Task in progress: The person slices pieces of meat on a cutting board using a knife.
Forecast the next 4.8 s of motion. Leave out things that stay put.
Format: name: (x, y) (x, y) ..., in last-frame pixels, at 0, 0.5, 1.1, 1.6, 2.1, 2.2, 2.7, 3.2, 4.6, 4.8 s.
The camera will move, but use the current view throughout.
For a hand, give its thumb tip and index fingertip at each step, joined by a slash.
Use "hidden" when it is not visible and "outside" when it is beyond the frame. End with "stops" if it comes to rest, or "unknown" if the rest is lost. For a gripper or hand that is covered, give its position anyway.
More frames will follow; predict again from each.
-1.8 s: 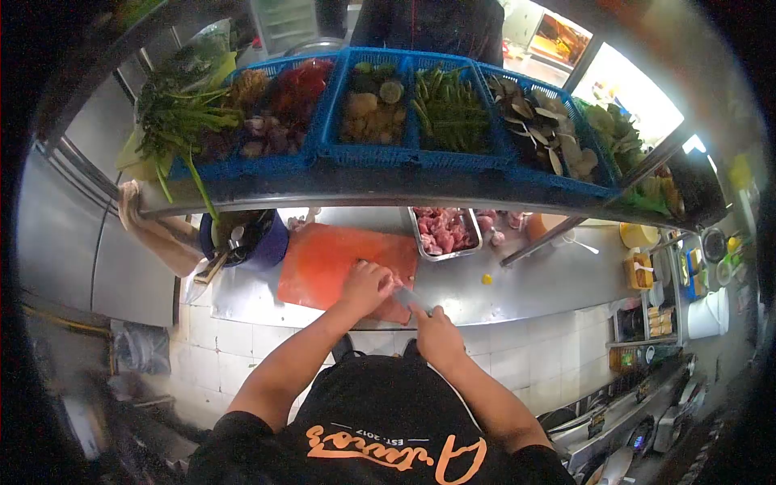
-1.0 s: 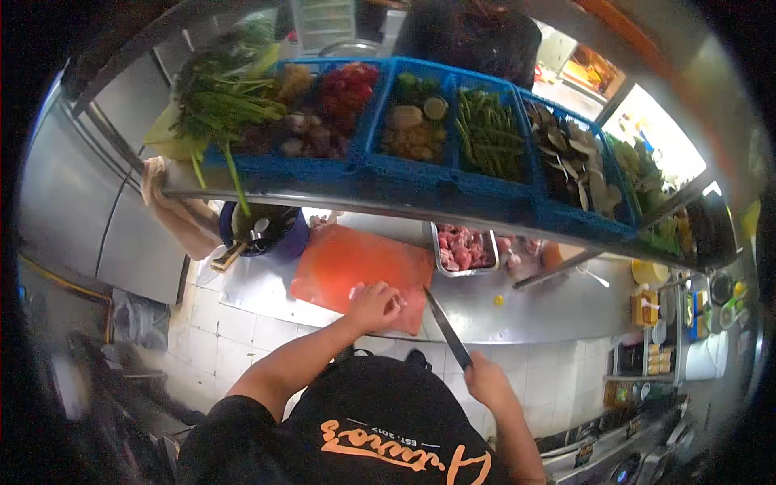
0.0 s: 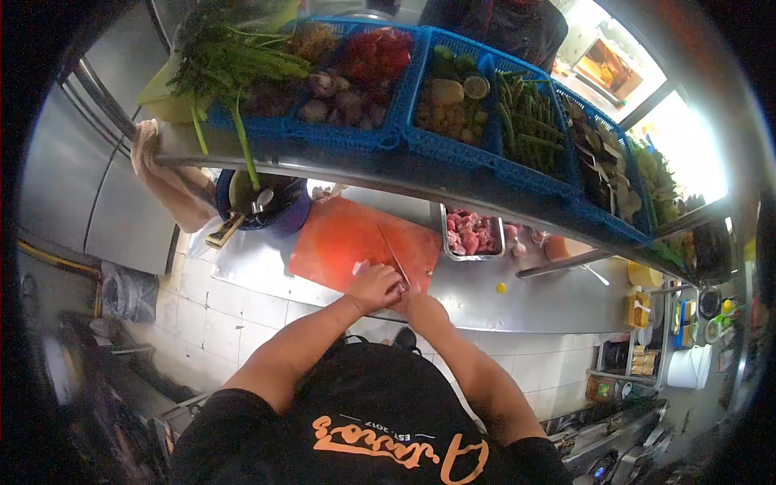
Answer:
kitchen knife with black handle: (395, 259) (394, 256) (392, 258) (388, 255) (387, 262) (393, 254) (382, 277) (377, 269) (364, 262) (368, 270)
portion of raw pink meat: (388, 285) (390, 287) (381, 277) (380, 277) (354, 267) (367, 269) (370, 284) (370, 284) (370, 290) (365, 288)
left hand: (399, 291)/(395, 283) (397, 291)/(392, 286) (391, 281)/(389, 270) (392, 281)/(391, 274) (360, 266)/(355, 260) (372, 274)/(367, 270) (375, 282)/(368, 274) (371, 281)/(367, 276) (367, 286)/(363, 280) (365, 285)/(360, 279)
right hand: (413, 308)/(414, 293) (409, 302)/(408, 288) (405, 305)/(403, 292) (401, 302)/(403, 289) (409, 300)/(411, 289) (411, 299)/(415, 286) (408, 324)/(407, 309) (400, 307)/(397, 292) (384, 293)/(386, 279) (381, 295)/(390, 272)

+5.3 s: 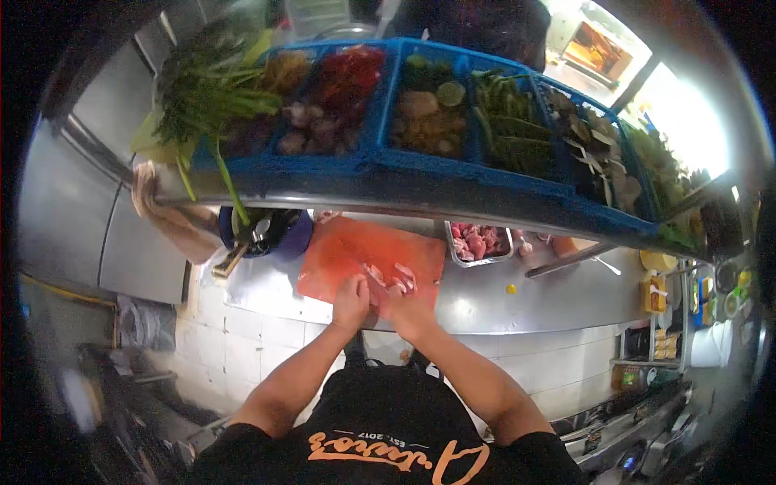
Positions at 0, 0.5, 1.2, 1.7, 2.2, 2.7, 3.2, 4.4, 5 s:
kitchen knife with black handle: (380, 287) (456, 314) (417, 310) (492, 321) (516, 331) (519, 348) (501, 363) (459, 298) (482, 314)
portion of raw pink meat: (378, 283) (399, 280) (377, 263) (398, 281) (410, 263) hidden hidden hidden hidden
left hand: (366, 284)/(363, 282) (390, 284)/(381, 262) (364, 248)/(371, 244) (412, 284)/(400, 280) (410, 271)/(408, 273) (459, 175)/(458, 182) (386, 160)/(380, 155) (349, 210)/(336, 197) (358, 182)/(350, 179)
right hand: (394, 306)/(395, 297) (486, 347)/(481, 329) (435, 342)/(430, 316) (494, 368)/(500, 348) (507, 375)/(515, 358) (500, 395)/(512, 382) (487, 407)/(496, 393) (493, 340)/(491, 323) (496, 350)/(498, 333)

